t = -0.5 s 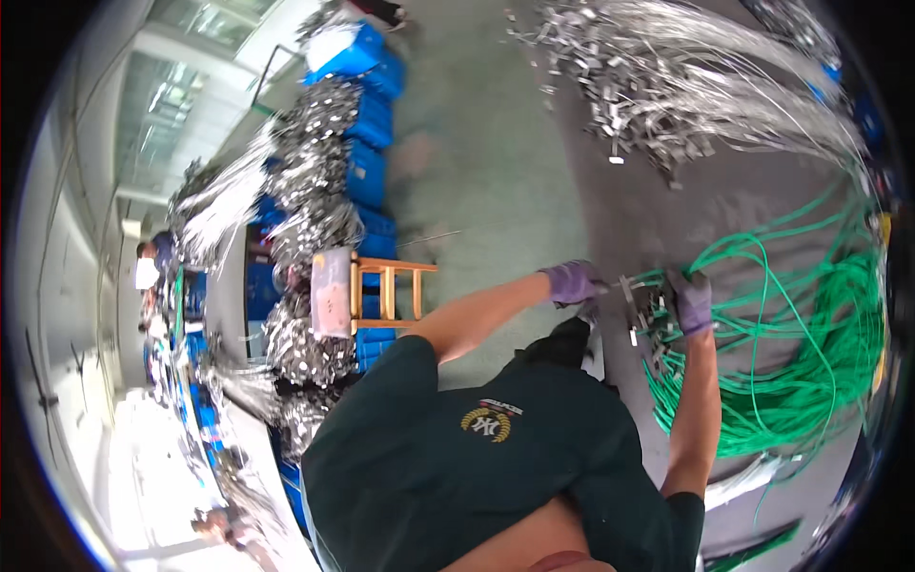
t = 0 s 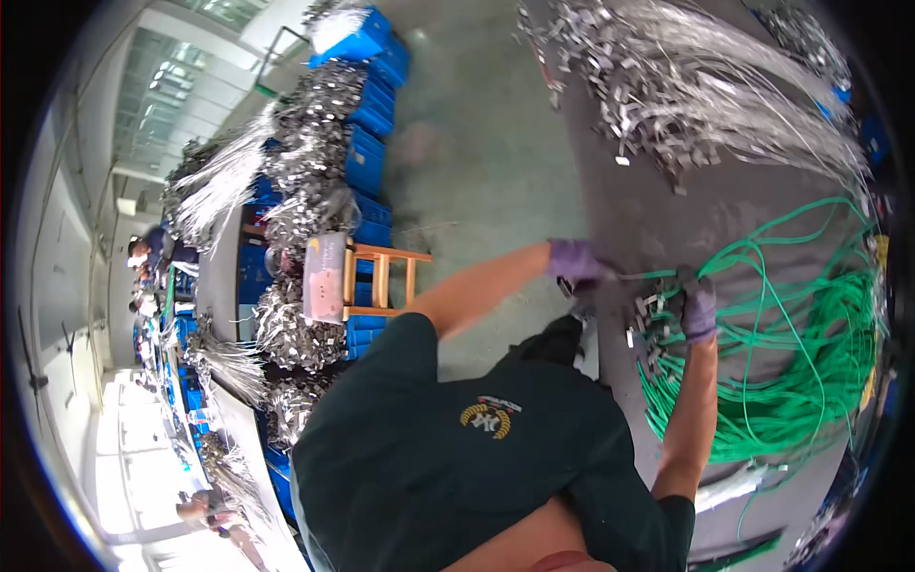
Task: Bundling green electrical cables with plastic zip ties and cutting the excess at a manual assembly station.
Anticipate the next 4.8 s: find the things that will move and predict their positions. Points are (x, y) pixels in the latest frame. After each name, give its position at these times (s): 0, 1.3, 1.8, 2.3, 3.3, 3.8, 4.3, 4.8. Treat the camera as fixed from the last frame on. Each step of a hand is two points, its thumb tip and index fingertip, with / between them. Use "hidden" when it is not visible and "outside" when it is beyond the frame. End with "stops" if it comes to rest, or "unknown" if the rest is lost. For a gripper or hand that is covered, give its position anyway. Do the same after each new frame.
small bunch of green cables: (736, 252) (735, 289) (771, 311) (770, 349) (758, 432) (762, 402) (686, 239) (656, 263)
silver wire with metal terminal: hidden hidden hidden hidden (662, 177) (645, 194) (586, 241) (570, 238)
left hand: (612, 277)/(615, 279) (665, 276)/(659, 256) (606, 263)/(602, 241) (651, 211)/(655, 187) (650, 221)/(646, 211) (608, 238)/(606, 229) (438, 386)/(436, 380) (461, 357)/(464, 359)
right hand: (687, 269)/(682, 282) (671, 275)/(662, 285) (809, 355)/(810, 333) unknown

